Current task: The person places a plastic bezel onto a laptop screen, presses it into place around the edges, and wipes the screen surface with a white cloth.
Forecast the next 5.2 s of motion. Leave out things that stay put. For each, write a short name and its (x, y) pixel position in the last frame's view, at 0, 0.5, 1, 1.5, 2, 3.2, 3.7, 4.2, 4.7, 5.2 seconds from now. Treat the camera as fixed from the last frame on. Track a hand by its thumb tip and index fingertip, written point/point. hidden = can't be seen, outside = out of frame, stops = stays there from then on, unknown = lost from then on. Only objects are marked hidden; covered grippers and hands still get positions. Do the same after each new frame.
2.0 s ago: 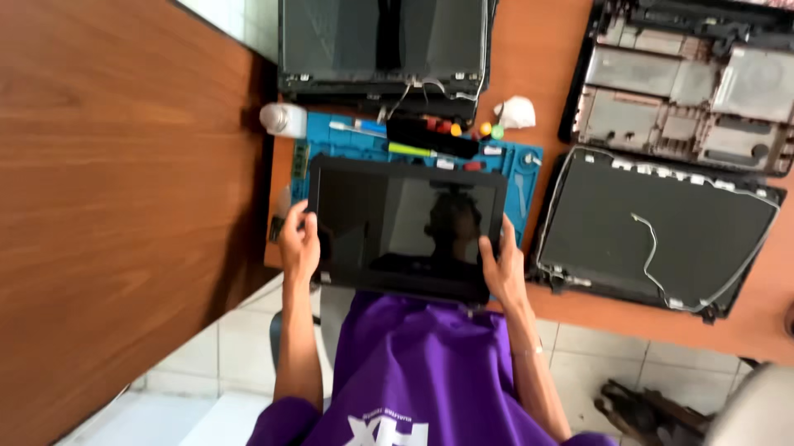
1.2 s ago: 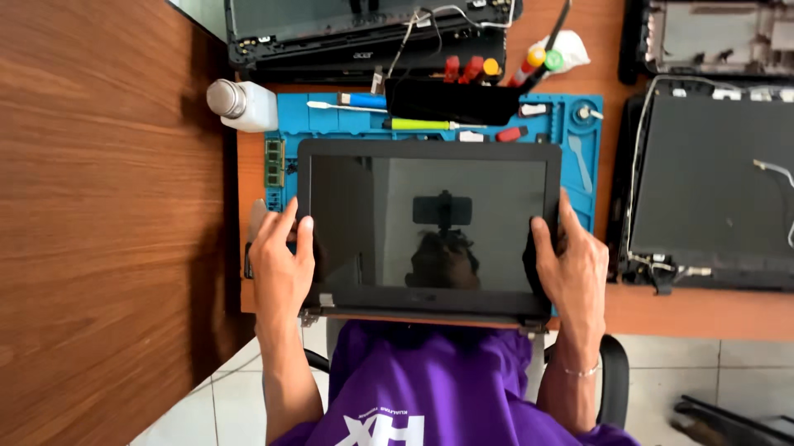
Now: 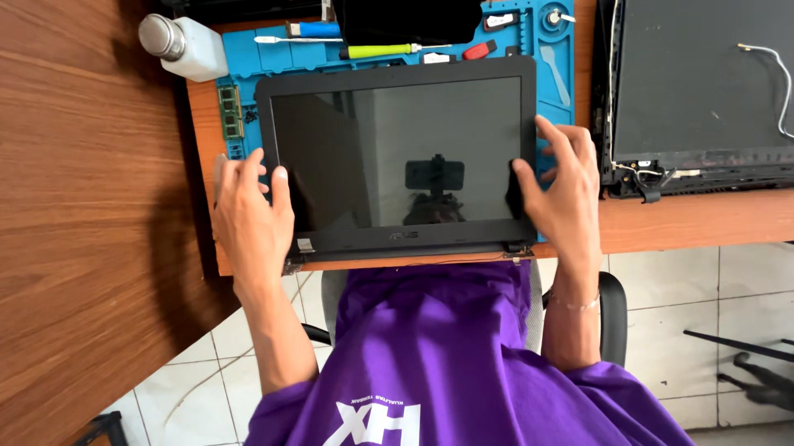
metal pry blade with black handle: (218, 186) (218, 186) (218, 186) (218, 186) (218, 186) (206, 209) (241, 191) (241, 190) (241, 187) (350, 200)
left hand: (280, 170)/(262, 154) (391, 258)/(385, 214) (392, 260)/(389, 208) (395, 261)/(395, 206) (395, 258)/(396, 198) (231, 220)/(204, 210) (246, 198)/(253, 206) (245, 197)/(262, 203) (243, 194)/(258, 202) (336, 189)/(338, 183)
right hand: (518, 165)/(536, 118) (451, 261)/(448, 212) (444, 260)/(442, 215) (441, 261)/(437, 209) (427, 263)/(427, 223) (416, 266)/(415, 228) (524, 174)/(544, 136) (578, 180)/(574, 134) (573, 178)/(570, 126) (444, 258)/(440, 207)

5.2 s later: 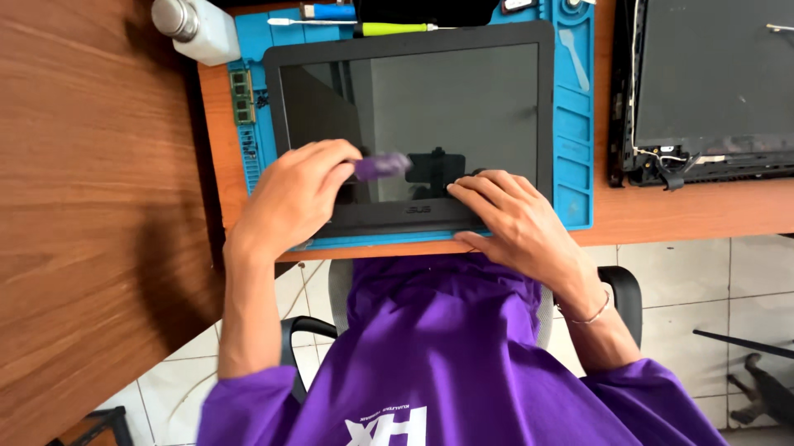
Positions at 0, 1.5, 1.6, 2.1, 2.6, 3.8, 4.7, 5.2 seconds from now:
metal pry blade with black handle: (365, 168) (391, 191) (387, 191) (369, 192) (362, 194) (343, 193) (350, 193) (385, 193)
left hand: (348, 165)/(350, 160) (389, 183)/(400, 187) (383, 183)/(397, 186) (362, 182)/(378, 187) (355, 186)/(371, 190) (345, 185)/(347, 193) (357, 183)/(345, 187) (391, 189)/(381, 188)
right hand: (456, 236)/(453, 183) (444, 235)/(445, 198) (443, 235)/(444, 199) (433, 234)/(431, 197) (422, 234)/(418, 194) (399, 235)/(396, 194) (458, 232)/(459, 191) (457, 231)/(458, 194)

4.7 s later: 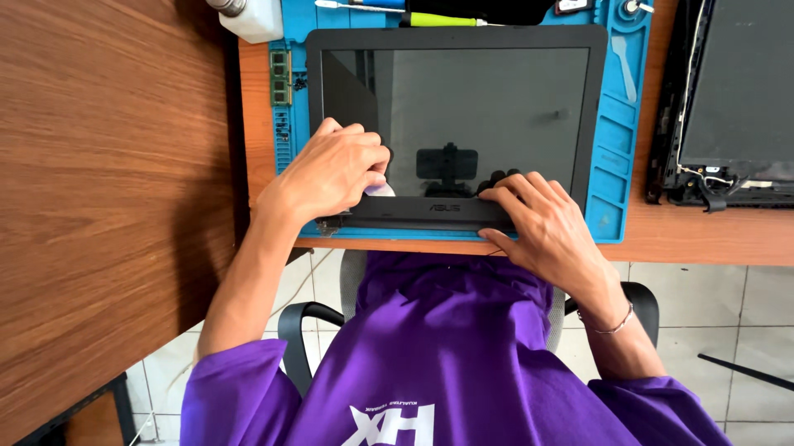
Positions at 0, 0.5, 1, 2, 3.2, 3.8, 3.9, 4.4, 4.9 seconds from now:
metal pry blade with black handle: (376, 187) (411, 190) (452, 192) (483, 194) (509, 196) (513, 191) (510, 193) (483, 196) (453, 192)
left hand: (383, 178)/(371, 181) (417, 186)/(407, 184) (457, 190)/(448, 187) (485, 188)/(477, 186) (511, 188)/(502, 183) (519, 186)/(516, 176) (514, 189)/(509, 182) (484, 192)/(479, 188) (442, 183)/(461, 190)
right hand: (483, 235)/(487, 194) (481, 234)/(486, 196) (482, 237)/(485, 195) (531, 241)/(538, 200) (559, 249)/(559, 206) (556, 249)/(559, 227) (555, 250)/(558, 228) (543, 249)/(545, 212) (507, 250)/(510, 191)

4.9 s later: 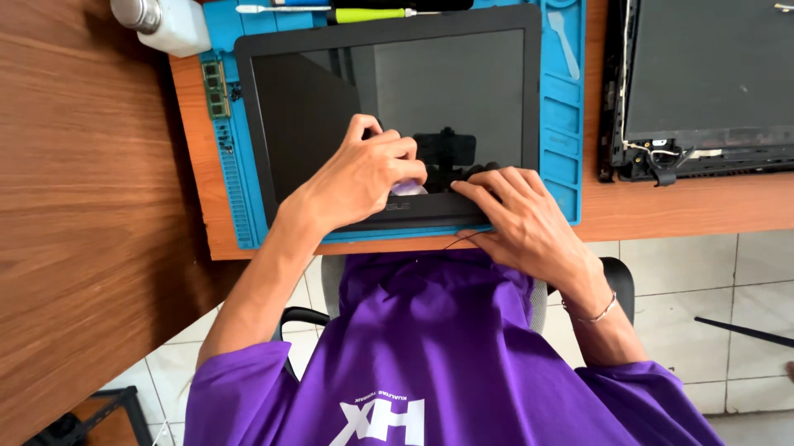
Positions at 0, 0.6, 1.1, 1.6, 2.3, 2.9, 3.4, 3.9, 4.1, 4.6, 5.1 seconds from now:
metal pry blade with black handle: (403, 185) (376, 186) (358, 185) (355, 185) (349, 186) (329, 187) (325, 187) (322, 189) (320, 189) (320, 188) (314, 187)
left hand: (392, 176)/(411, 182) (370, 178)/(381, 187) (357, 177)/(366, 185) (353, 176)/(364, 186) (339, 179)/(354, 191) (326, 179)/(335, 191) (318, 180)/(328, 190) (312, 181)/(324, 192) (313, 181)/(322, 192) (302, 180)/(323, 192) (308, 175)/(317, 188)
right hand: (460, 240)/(456, 180) (415, 231)/(408, 189) (400, 233)/(384, 187) (399, 232)/(386, 193) (380, 231)/(366, 189) (378, 235)/(371, 198) (369, 231)/(352, 194) stops

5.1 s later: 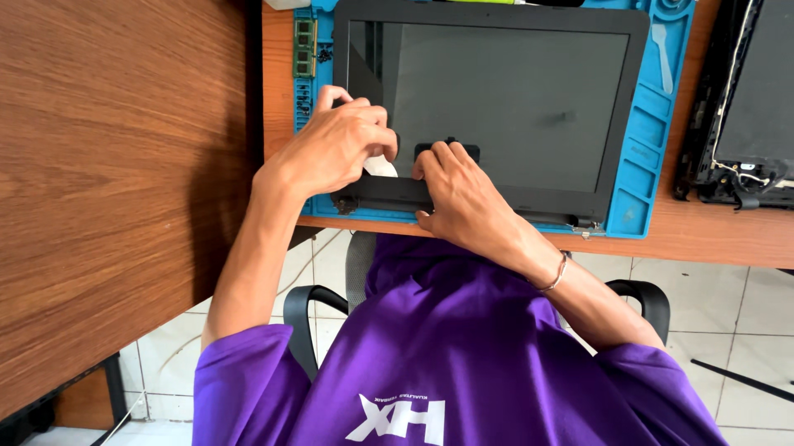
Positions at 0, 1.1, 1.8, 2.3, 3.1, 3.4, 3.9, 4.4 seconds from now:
metal pry blade with black handle: (373, 162) (367, 162) (341, 153) (309, 128) (292, 158) (292, 158) (292, 158) (296, 138)
left hand: (374, 148)/(381, 163) (367, 148)/(372, 158) (336, 137)/(346, 140) (345, 174)/(339, 148) (406, 217)/(401, 176) (405, 216)/(400, 176) (407, 213)/(404, 177) (312, 147)/(289, 120)
right hand: (421, 216)/(421, 177) (421, 218)/(422, 176) (420, 218)/(421, 177) (418, 220)/(418, 179) (417, 217)/(419, 178) (414, 220)/(412, 177) (418, 215)/(419, 175) (456, 175)/(453, 129)

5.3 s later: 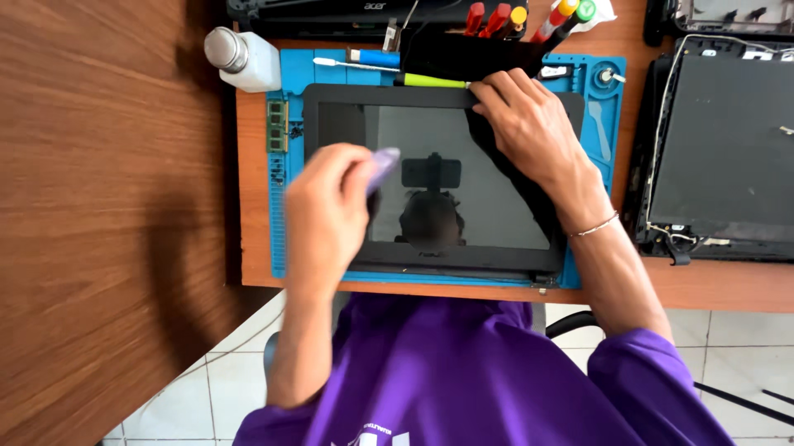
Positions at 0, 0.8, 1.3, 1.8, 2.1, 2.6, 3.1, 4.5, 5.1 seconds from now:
metal pry blade with black handle: (371, 177) (429, 130) (439, 126) (441, 121) (438, 122) (426, 123) (422, 121) (382, 117) (368, 119)
left hand: (364, 165)/(364, 163) (447, 135)/(441, 121) (447, 133)/(443, 121) (448, 131)/(444, 122) (449, 131)/(446, 121) (435, 132)/(428, 127) (434, 127)/(423, 127) (396, 125)/(383, 125) (383, 119)/(367, 123)
right hand: (478, 108)/(476, 89) (483, 103)/(479, 81) (480, 108)/(478, 80) (479, 106)/(477, 79) (477, 107)/(474, 75) (472, 108)/(470, 80) (451, 105)/(452, 76) (416, 107)/(415, 77) (411, 110)/(416, 83)

